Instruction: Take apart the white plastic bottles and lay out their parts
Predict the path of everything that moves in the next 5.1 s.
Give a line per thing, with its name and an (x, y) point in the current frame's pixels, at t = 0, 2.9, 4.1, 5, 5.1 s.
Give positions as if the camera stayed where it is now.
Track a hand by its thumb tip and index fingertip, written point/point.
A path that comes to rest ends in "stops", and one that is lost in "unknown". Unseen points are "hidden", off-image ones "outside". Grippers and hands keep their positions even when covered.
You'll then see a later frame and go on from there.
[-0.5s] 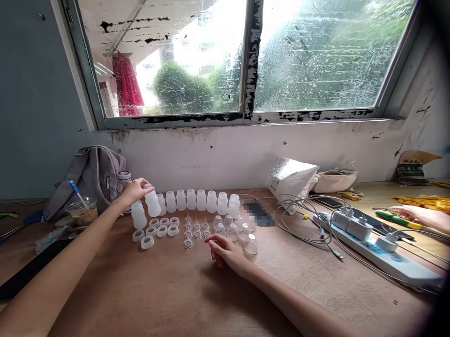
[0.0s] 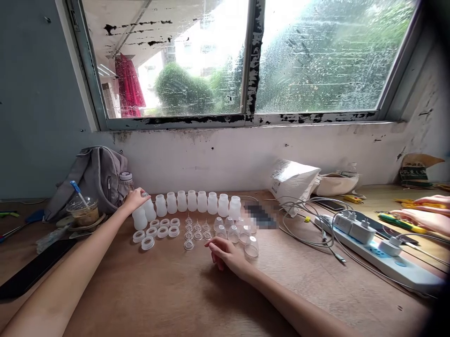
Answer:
white plastic screw ring: (173, 231) hidden (174, 234) (200, 254) (200, 253)
left hand: (150, 196)/(145, 194) (177, 237)/(181, 235) (182, 239)/(177, 240) (195, 260)/(197, 256) (191, 250)/(195, 245)

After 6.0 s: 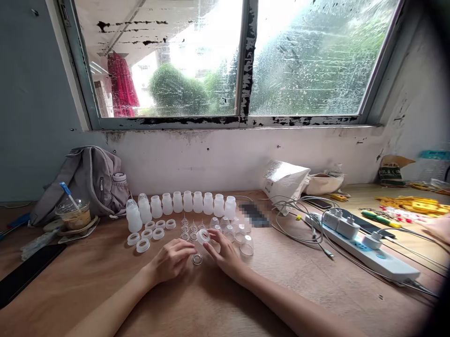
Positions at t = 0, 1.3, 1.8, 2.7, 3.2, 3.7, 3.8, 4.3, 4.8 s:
white plastic baby bottle: (156, 207) (156, 207) (156, 207) (156, 207) (156, 207) (157, 204) (158, 204) (173, 218) (190, 250)
white plastic screw ring: (203, 237) (202, 250) (206, 248) (207, 250) (208, 248) (209, 244) (208, 246) (205, 242) (204, 240)
clear silicone nipple: (197, 258) (200, 251) (204, 249) (205, 251) (209, 248) (209, 246) (209, 245) (208, 243) (209, 240)
left hand: (188, 256)/(199, 253) (193, 243)/(195, 237) (195, 261)/(203, 245) (196, 263)/(205, 248) (191, 242)/(194, 236) (160, 206)/(156, 197) (160, 206)/(157, 200) (173, 219)/(170, 219) (185, 244)/(186, 241)
right hand: (206, 244)/(206, 232) (204, 248)/(205, 249) (208, 245)/(210, 245) (209, 247)/(213, 246) (212, 248)/(203, 241) (208, 244)/(203, 240) (208, 246)/(203, 241) (212, 240)/(204, 229) (209, 242)/(211, 237)

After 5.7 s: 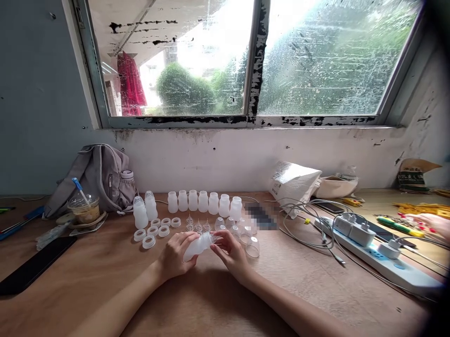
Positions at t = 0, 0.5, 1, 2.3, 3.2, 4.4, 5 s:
white plastic baby bottle: (195, 247) (194, 248) (193, 251) (197, 262) (190, 251) stops
white plastic screw ring: (207, 240) (206, 241) (205, 247) (212, 259) (203, 248) stops
clear silicone nipple: (214, 239) (213, 240) (212, 246) (219, 259) (212, 246) (213, 245) hidden
clear plastic dome cap: (223, 232) (223, 232) (223, 232) (223, 232) (221, 236) (214, 244) (210, 246)
left hand: (194, 254)/(200, 237) (193, 256)/(199, 237) (193, 259)/(201, 240) (199, 275)/(208, 249) (193, 261)/(200, 236) (193, 257)/(200, 238) (194, 260)/(199, 243)
right hand: (214, 245)/(214, 237) (217, 240)/(217, 240) (215, 245)/(219, 250) (210, 268)/(209, 254) (226, 235)/(215, 226) (216, 242)/(215, 239) (214, 247)/(215, 244)

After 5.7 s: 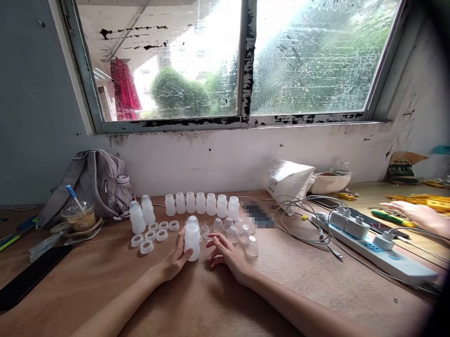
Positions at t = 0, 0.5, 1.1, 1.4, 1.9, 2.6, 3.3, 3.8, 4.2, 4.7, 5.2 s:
white plastic baby bottle: (192, 242) (192, 241) (169, 203) (160, 206) stops
white plastic screw ring: (162, 235) (162, 235) (162, 235) (162, 235) (162, 235) (168, 234) (175, 232) (194, 249) (198, 255) (198, 260) (209, 248)
clear silicone nipple: (207, 235) (207, 235) (207, 235) (207, 235) (207, 235) (207, 235) (206, 237) (200, 260) (199, 258) (199, 257) (208, 249)
clear plastic dome cap: (192, 221) (190, 221) (166, 187) (157, 193) (158, 196) (158, 195) hidden hidden hidden hidden hidden
left hand: (191, 247)/(189, 226) (186, 229)/(181, 210) (169, 186)/(165, 185) (161, 191)/(157, 190) (160, 194)/(157, 193) (170, 230)/(166, 227) (178, 237)/(178, 235) (195, 257)/(195, 242) (201, 266)/(202, 251) (199, 250)/(202, 252) (205, 242)/(207, 240)
right hand: (215, 237)/(209, 236) (214, 239)/(209, 240) (213, 240)/(209, 245) (213, 240)/(209, 246) (212, 241)/(209, 247) (210, 244)/(209, 247) (208, 238)/(208, 234) (204, 261)/(201, 255) (212, 252)/(206, 249) (213, 254)/(203, 245) (213, 246)/(212, 245)

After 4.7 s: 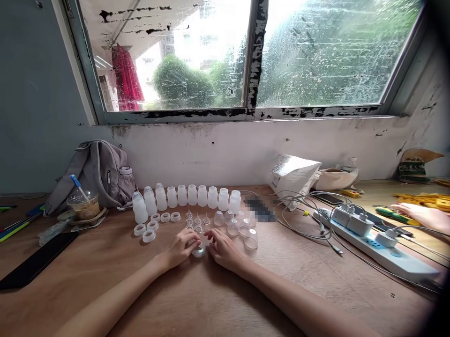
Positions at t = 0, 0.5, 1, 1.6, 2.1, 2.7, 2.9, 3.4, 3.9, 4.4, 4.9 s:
white plastic baby bottle: (172, 197) (172, 197) (172, 197) (172, 197) (172, 197) (185, 225) (187, 234) (193, 235) (192, 237) (191, 238) (193, 241)
white plastic screw ring: (198, 251) (209, 240) (210, 239) (215, 237) (215, 237) (208, 227) (209, 227) (208, 224) (203, 231) (203, 233) (204, 238)
clear silicone nipple: (199, 248) (208, 240) (210, 239) hidden hidden (212, 228) (214, 228) (215, 223) (211, 230) (211, 234) (210, 237)
left hand: (199, 241)/(202, 243) (205, 234)/(207, 232) (202, 248)/(209, 235) (189, 215)/(189, 208) (176, 196)/(173, 193) (183, 219)/(186, 216) (188, 228)/(189, 221) (199, 246)/(196, 228) (198, 246)/(194, 227) (198, 247)/(195, 228) (199, 251)/(197, 230)
right hand: (213, 245)/(204, 236) (213, 238)/(212, 236) (214, 238)/(212, 231) (220, 237)/(211, 230) (220, 238)/(208, 229) (215, 229)/(209, 218) (216, 226)/(210, 219) (216, 226)/(214, 222) (211, 235)/(209, 229) (213, 231)/(213, 234) (211, 233)/(217, 242)

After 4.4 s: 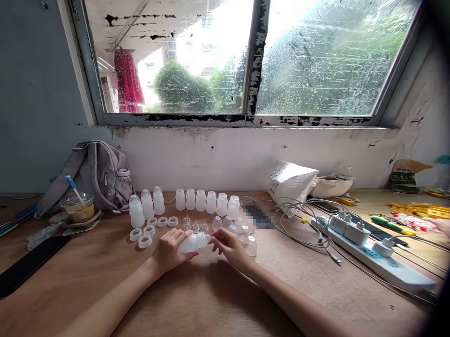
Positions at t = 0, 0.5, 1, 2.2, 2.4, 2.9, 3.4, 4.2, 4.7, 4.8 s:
clear plastic dome cap: hidden hidden hidden (227, 226) (219, 223) (211, 237) (209, 242) (209, 243) (212, 236) (214, 231)
right hand: (213, 237)/(212, 240) (211, 239)/(216, 248) (205, 254)/(205, 233) (231, 229)/(227, 224) (226, 222)/(224, 219) (217, 234)/(216, 234) (214, 239)/(218, 240) (213, 242)/(217, 243) (218, 230)/(218, 234) (220, 227)/(215, 229)

